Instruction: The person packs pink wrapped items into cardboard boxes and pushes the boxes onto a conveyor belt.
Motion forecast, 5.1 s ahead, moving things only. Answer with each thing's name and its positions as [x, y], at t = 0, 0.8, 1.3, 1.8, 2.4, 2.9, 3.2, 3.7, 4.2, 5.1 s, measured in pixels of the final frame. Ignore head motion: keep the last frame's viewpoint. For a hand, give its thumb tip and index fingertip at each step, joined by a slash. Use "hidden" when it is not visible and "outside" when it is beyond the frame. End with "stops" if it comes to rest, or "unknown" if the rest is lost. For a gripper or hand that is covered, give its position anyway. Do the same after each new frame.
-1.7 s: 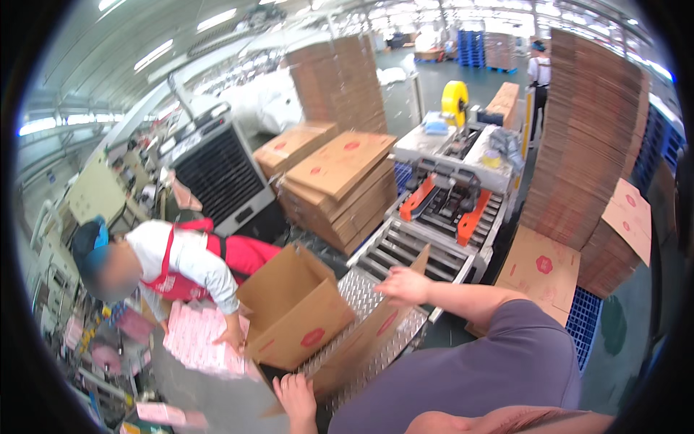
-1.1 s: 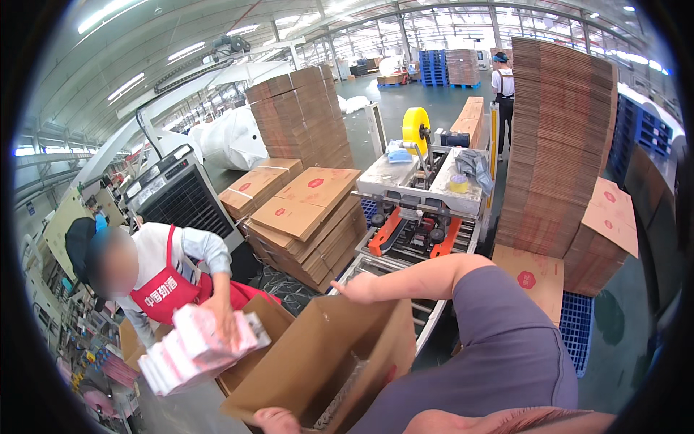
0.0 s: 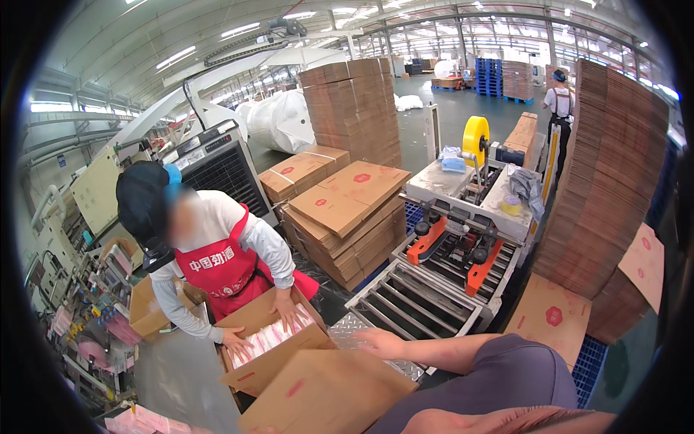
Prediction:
brown cardboard box: [325, 396] [366, 362] [380, 396] [336, 401] [341, 385] [337, 386] [336, 388] [328, 395] [342, 388] [334, 408]
left hand: [270, 428]/[251, 432] [317, 409]/[297, 401] outside/[290, 433] outside unknown
right hand: [360, 349]/[354, 333] outside [442, 328]/[447, 329] [398, 344]/[401, 330] [393, 379]/[379, 361] [392, 380]/[381, 371] [398, 377]/[392, 370] [388, 385]/[386, 380] [405, 375]/[399, 364] [398, 388]/[395, 356]

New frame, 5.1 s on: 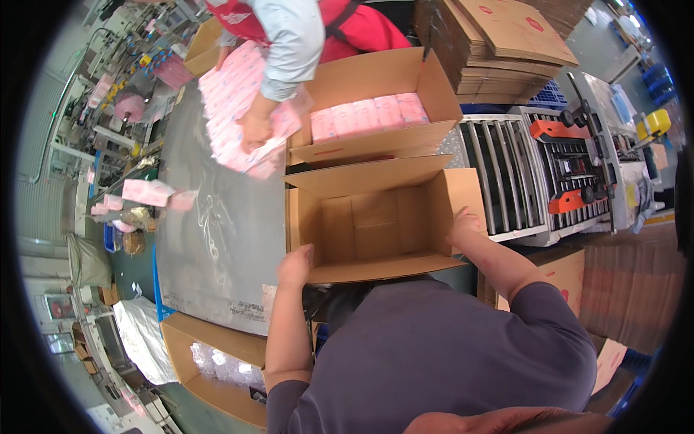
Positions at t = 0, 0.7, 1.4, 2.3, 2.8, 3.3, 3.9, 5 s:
brown cardboard box: [380, 222] [387, 212] [343, 211] [349, 201] stops
pink wrapped pack: [146, 192] [146, 192] [142, 204] [183, 188] [179, 198] [188, 208] [186, 206] [186, 199]
pink wrapped pack: hidden [119, 202] [119, 202] [161, 220] [176, 227] [183, 230] [184, 231] [181, 226]
pink wrapped pack: hidden hidden [97, 221] [97, 221] [159, 197] [191, 241] [209, 242] [209, 242]
pink wrapped pack: hidden hidden hidden [93, 224] [93, 224] [93, 224] [157, 198] [209, 259]
pink wrapped pack: hidden hidden hidden [78, 236] [78, 236] [78, 236] [78, 236] [152, 206]
left hand: [310, 252]/[312, 247] [311, 258]/[311, 251] [188, 174]/[183, 173] [242, 219]/[234, 196] [193, 193]/[188, 190] [233, 256]/[215, 235] [184, 199]/[180, 197] [175, 215]/[175, 216]
right hand: [449, 239]/[469, 206] [458, 229]/[452, 218] [296, 239]/[293, 224] [239, 200]/[229, 174] [228, 207]/[222, 182] [241, 231]/[235, 206] stops

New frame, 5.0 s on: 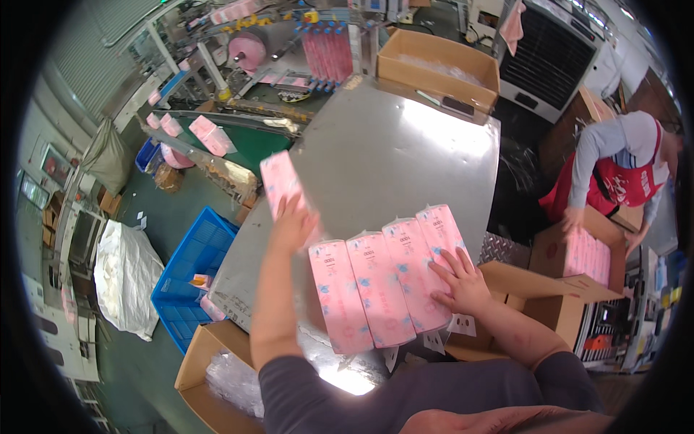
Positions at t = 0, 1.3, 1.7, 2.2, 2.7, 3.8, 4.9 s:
pink wrapped pack: [447, 250] [599, 344] [533, 338] [532, 337] [533, 330] hidden hidden
pink wrapped pack: [415, 275] [584, 341] [519, 329] [519, 327] [519, 325] hidden hidden
pink wrapped pack: [378, 289] [540, 338] [497, 322] [496, 323] [494, 322] hidden hidden
pink wrapped pack: [339, 296] [499, 332] [467, 316] [468, 318] [467, 318] hidden hidden
pink wrapped pack: [284, 187] [541, 329] [483, 307] [478, 305] [476, 308] hidden hidden
pink wrapped pack: hidden [392, 198] [392, 198] [392, 198] [392, 198] [445, 230] [420, 196]
pink wrapped pack: hidden hidden [309, 167] [309, 167] [309, 167] [309, 167] [387, 203]
pink wrapped pack: hidden hidden hidden hidden hidden [226, 138] [304, 174]
left hand: [318, 221]/[310, 219] [489, 281]/[493, 296] [459, 336]/[467, 312] [453, 344]/[475, 326] [455, 344]/[474, 325] [418, 234]/[423, 188] [349, 207]/[331, 194]
right hand: [434, 297]/[434, 265] [605, 299]/[591, 296] [528, 329]/[529, 312] [530, 341]/[530, 325] [521, 346]/[513, 326] [442, 249]/[448, 211] [399, 208]/[420, 173]

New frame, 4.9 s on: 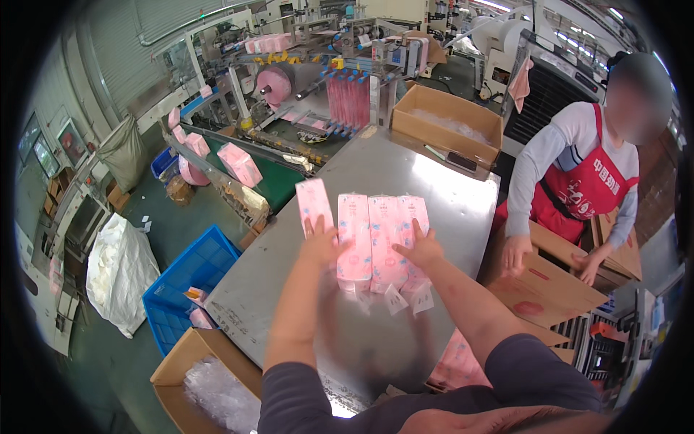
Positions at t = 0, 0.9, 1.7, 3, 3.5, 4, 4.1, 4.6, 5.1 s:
brown cardboard box: [504, 353] [504, 353] [504, 353] [504, 353] [504, 353] [532, 367] stops
pink wrapped pack: [414, 239] [447, 293] [450, 299] [557, 378] [551, 376] [551, 380] [551, 380] hidden hidden
pink wrapped pack: [385, 242] [417, 310] [415, 312] [538, 377] [530, 374] [527, 375] [527, 375] [527, 375] hidden
pink wrapped pack: [354, 240] [354, 240] [375, 316] [511, 373] [503, 370] [503, 370] [503, 370] [503, 370] hidden
pink wrapped pack: [314, 208] [343, 313] [339, 315] [500, 365] [491, 363] [502, 365] [502, 365] [502, 365] hidden
pink wrapped pack: [239, 164] [300, 204] [309, 316] [500, 355] [484, 353] [488, 357] [488, 357] hidden hidden
left hand: [351, 244]/[336, 231] [336, 226]/[326, 218] [298, 306]/[311, 301] [481, 380]/[497, 357] [466, 395]/[483, 381] [453, 345]/[443, 320] [455, 342]/[441, 317] [482, 407]/[499, 380] [477, 352]/[466, 328]
right hand: [396, 250]/[418, 220] [432, 326]/[429, 303] [450, 285]/[434, 284] [546, 390]/[553, 380] [516, 404]/[515, 388] [558, 375]/[569, 363] [569, 381]/[578, 377] [525, 377]/[537, 366] [531, 380]/[545, 367]

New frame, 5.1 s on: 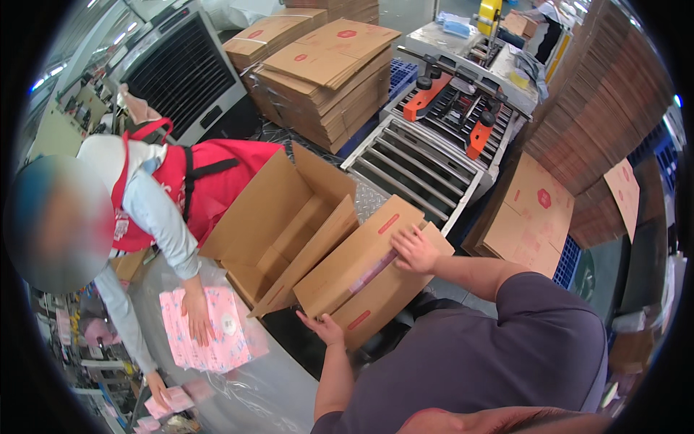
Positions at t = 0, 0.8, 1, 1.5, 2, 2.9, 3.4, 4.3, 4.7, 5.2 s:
brown cardboard box: [371, 273] [436, 126] [450, 112] [468, 99] [468, 99] [468, 99] hidden hidden hidden hidden
brown cardboard box: [531, 220] [531, 220] [531, 220] [531, 220] [529, 215] [476, 244] [391, 279] [376, 248] [400, 248] [357, 284]
left hand: [326, 312]/[297, 314] [397, 168]/[379, 173] [406, 156]/[389, 161] [403, 307]/[391, 313] [395, 322]/[383, 325] [377, 352]/[337, 326] [347, 344]/[329, 334] [415, 304]/[412, 295] [400, 281]/[380, 263] [309, 344]/[298, 349]
right hand: [395, 259]/[389, 236] [433, 134]/[427, 125] [444, 126]/[440, 115] [484, 251]/[482, 232] [489, 253]/[482, 240] [603, 210]/[608, 181] [435, 237]/[424, 217] [420, 232]/[404, 234] [394, 216]/[376, 202] [416, 199]/[411, 202]

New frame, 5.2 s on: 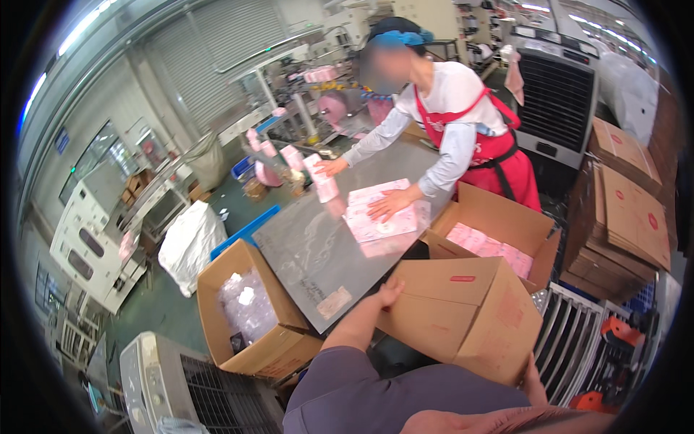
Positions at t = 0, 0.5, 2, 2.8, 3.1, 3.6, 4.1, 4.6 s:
brown cardboard box: [461, 315] [522, 336] [455, 313] [468, 311] [464, 308] [465, 321] [445, 316] [459, 313]
small clear plastic piece: hidden hidden hidden [271, 314] [250, 310] [351, 271] hidden hidden
left hand: [407, 280]/[397, 275] [470, 299]/[471, 298] [383, 295]/[388, 294] [278, 321]/[276, 323] [251, 311]/[253, 313] [342, 276]/[345, 278] [396, 310]/[397, 297] [396, 293]/[399, 286]
right hand: [538, 349]/[534, 350] [475, 331]/[475, 322] [501, 365]/[517, 358] [491, 320]/[506, 309] [492, 330]/[507, 320] [492, 361]/[506, 356] [481, 367]/[486, 366] [489, 361]/[497, 373]

